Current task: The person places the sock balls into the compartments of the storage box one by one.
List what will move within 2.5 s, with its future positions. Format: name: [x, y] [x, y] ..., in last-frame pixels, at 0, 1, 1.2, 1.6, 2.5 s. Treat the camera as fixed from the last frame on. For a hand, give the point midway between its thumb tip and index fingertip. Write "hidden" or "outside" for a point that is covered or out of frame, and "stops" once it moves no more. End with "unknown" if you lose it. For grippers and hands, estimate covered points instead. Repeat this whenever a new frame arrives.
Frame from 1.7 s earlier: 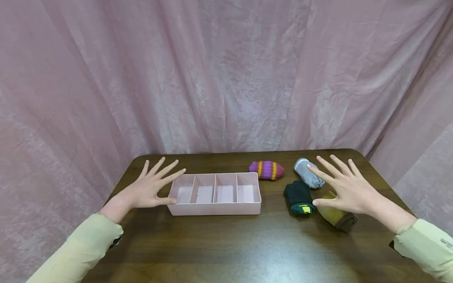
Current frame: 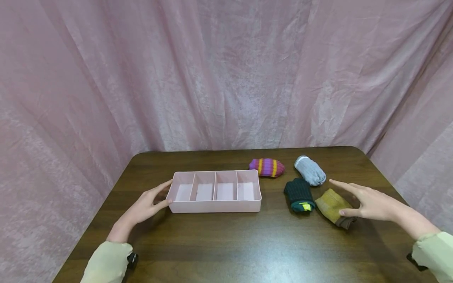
olive yellow rolled sock: [335, 209] [335, 210] [332, 204] [308, 180] [253, 172]
right hand: [330, 195] [328, 204] [326, 198] [305, 175] [253, 169]

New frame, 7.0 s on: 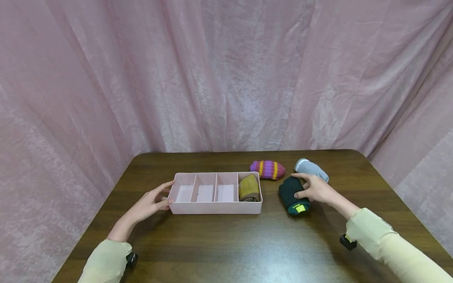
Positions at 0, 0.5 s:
dark green rolled sock: [294, 196] [284, 176]
right hand: [291, 184] [281, 165]

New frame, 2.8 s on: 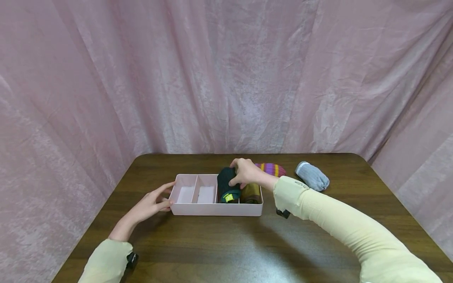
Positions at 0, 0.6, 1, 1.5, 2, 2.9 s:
right hand: [228, 176] [226, 180] [226, 182] [226, 182] [227, 186] [243, 156]

